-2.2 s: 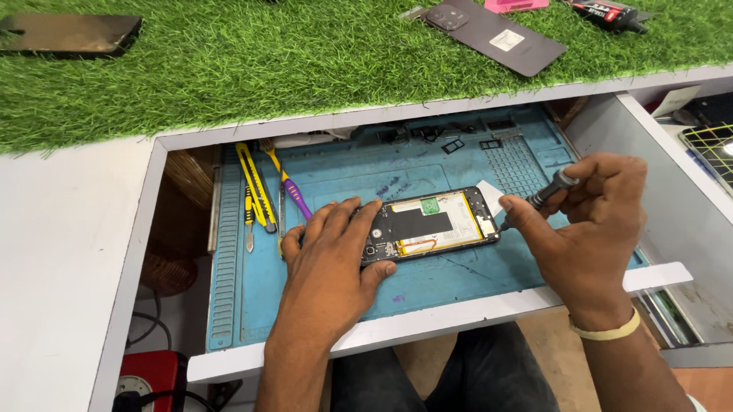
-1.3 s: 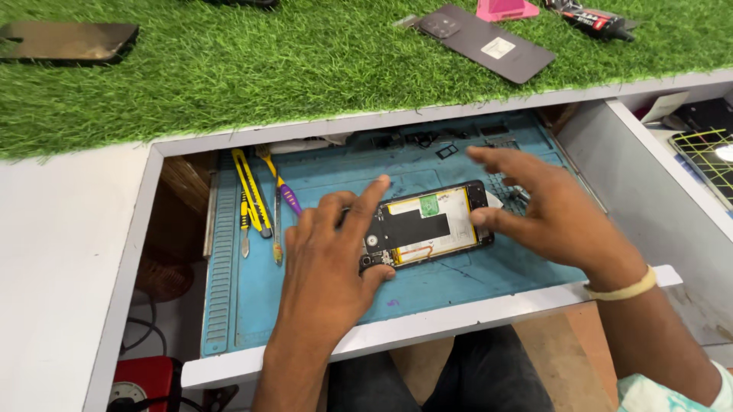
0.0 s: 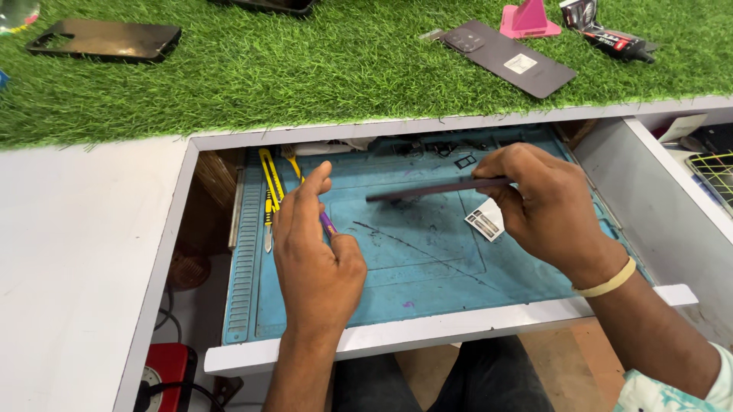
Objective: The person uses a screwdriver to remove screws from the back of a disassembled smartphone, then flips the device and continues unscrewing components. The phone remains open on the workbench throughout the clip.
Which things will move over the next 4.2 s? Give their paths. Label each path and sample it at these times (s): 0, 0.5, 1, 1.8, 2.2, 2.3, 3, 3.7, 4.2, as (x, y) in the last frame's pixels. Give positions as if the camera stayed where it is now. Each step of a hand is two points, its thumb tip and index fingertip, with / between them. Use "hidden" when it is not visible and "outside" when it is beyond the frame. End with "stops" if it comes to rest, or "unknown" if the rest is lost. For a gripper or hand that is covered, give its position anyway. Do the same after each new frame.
opened smartphone with exposed battery: (442, 189) (433, 181) (421, 174) (415, 193) (418, 204) (422, 205) (423, 217) (411, 235) (470, 195)
left hand: (332, 239)/(323, 167) (330, 240)/(322, 169) (336, 232)/(323, 173) (359, 210)/(352, 200) (368, 216)/(361, 202) (364, 215)/(346, 190) (350, 212)/(313, 176) (343, 218)/(266, 171) (381, 256)/(395, 204)
right hand: (487, 182)/(494, 174) (484, 177)/(476, 168) (473, 171)/(460, 162) (457, 195)/(465, 180) (444, 207)/(442, 187) (444, 208)/(444, 189) (445, 233)/(446, 210) (433, 253)/(433, 231) (496, 203)/(497, 189)

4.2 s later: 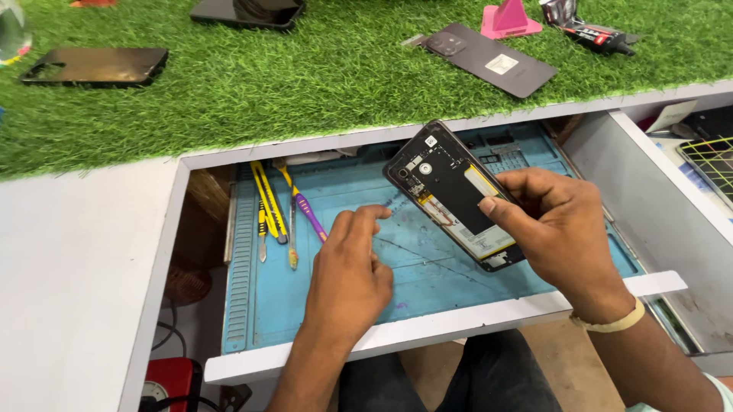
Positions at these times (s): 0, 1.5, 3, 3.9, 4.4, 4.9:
opened smartphone with exposed battery: (458, 197) (451, 230) (431, 240) (402, 226) stops
gray precision screwdriver: hidden hidden hidden (457, 264) (436, 250) (428, 255)
left hand: (375, 262)/(385, 209) (383, 239)/(370, 201) (368, 231)/(393, 229) (363, 252)/(371, 229) (366, 251)/(365, 221) (368, 255)/(363, 215)
right hand: (486, 202)/(486, 189) (478, 222)/(470, 210) (461, 202)/(457, 187) (465, 277)/(447, 257) (430, 266)/(489, 229) (421, 273)/(480, 236)

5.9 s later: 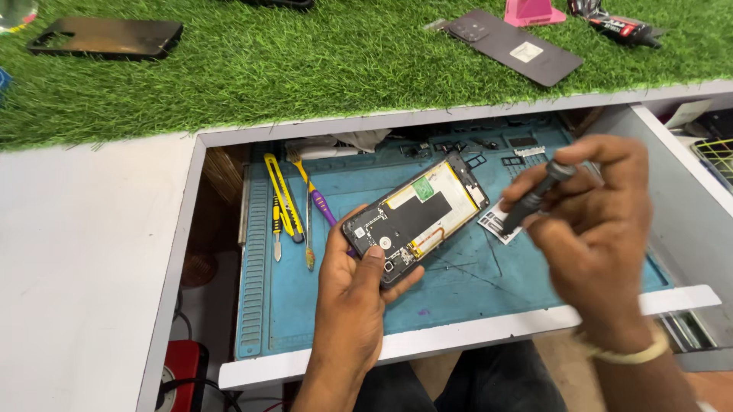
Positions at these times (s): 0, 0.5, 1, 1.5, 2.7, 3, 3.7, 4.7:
opened smartphone with exposed battery: (415, 217) (444, 228) (435, 160) (448, 177) (477, 164) (479, 157) (524, 185) (541, 190)
left hand: (377, 248)/(369, 208) (388, 255)/(385, 216) (360, 254)/(335, 216) (393, 241)/(379, 208) (408, 240)/(403, 221) (404, 240)/(403, 226) (408, 213)/(400, 211) (443, 233)/(435, 212)
right hand: (529, 217)/(555, 166) (494, 219)/(487, 171) (472, 170)/(468, 151) (512, 175)/(487, 167) (485, 169)/(474, 151) (491, 164)/(498, 142) (557, 193)/(571, 177) (580, 193)/(578, 179)

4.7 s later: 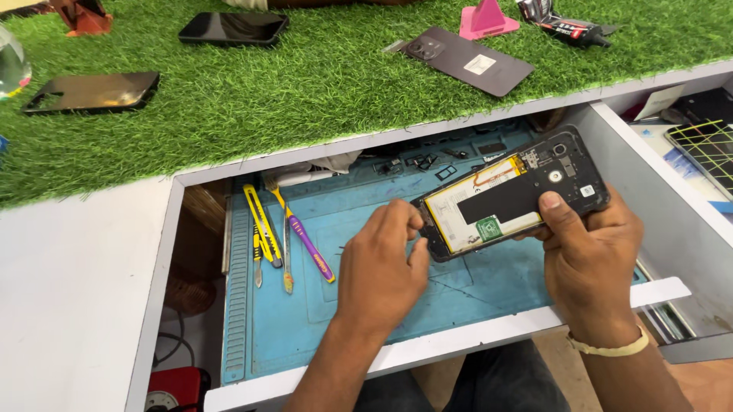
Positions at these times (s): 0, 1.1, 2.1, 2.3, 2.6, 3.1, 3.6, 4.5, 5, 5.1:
opened smartphone with exposed battery: (511, 195) (499, 199) (383, 236) (380, 243) (365, 249) (360, 249) (359, 241) (355, 236) stops
gray precision screwdriver: hidden hidden (544, 212) (532, 203) (500, 252) (474, 261) (470, 256) (470, 250) (462, 240) (463, 235)
left hand: (423, 244)/(412, 225) (420, 237)/(415, 190) (395, 254)/(372, 214) (392, 261)/(380, 214) (376, 267)/(380, 223) (362, 263)/(376, 226) (360, 254)/(368, 221) (357, 248)/(369, 216) stops
right hand: (548, 195)/(547, 180) (538, 211)/(540, 199) (545, 225)/(550, 202) (533, 216)/(533, 172) (507, 269)/(500, 234) (469, 277)/(536, 250) (459, 272)/(530, 246) (456, 258)/(501, 217) (454, 257)/(510, 220) (452, 253)/(515, 210)

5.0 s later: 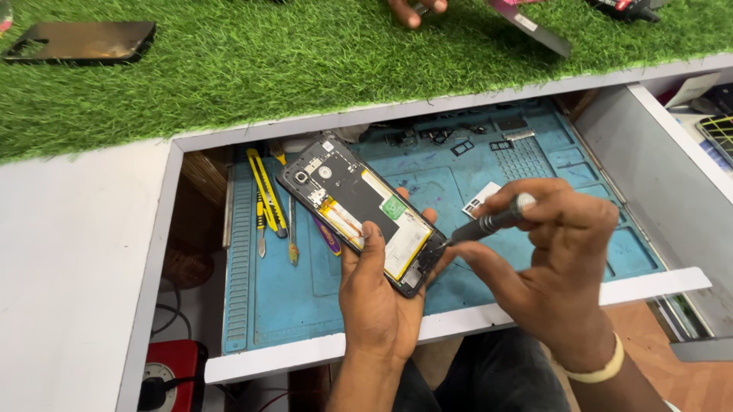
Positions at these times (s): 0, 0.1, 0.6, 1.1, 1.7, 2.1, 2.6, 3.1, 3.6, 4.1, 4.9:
opened smartphone with exposed battery: (363, 213) (361, 212) (362, 213) (362, 213) (360, 212) (375, 202) (469, 146) (456, 151) (506, 180) (526, 203) (535, 194)
gray precision screwdriver: (484, 225) (486, 220) (482, 253) (481, 259) (481, 246) (544, 149) stops
left hand: (364, 226)/(375, 195) (365, 226)/(377, 192) (366, 228)/(374, 194) (365, 229)/(371, 195) (363, 226)/(371, 191) (389, 219)/(397, 186) (358, 188)/(339, 141) (363, 216)/(365, 200) (409, 211)/(385, 186) (418, 209)/(381, 176) (397, 228)/(389, 181)
right hand: (469, 242)/(536, 206) (467, 237)/(542, 196) (468, 273)/(553, 239) (464, 281)/(551, 247) (475, 263)/(544, 221) (513, 222)/(503, 171) (496, 148)/(506, 126) (490, 152)/(489, 137) (547, 181)/(555, 172) (565, 210)/(574, 207) (575, 199)/(576, 193)

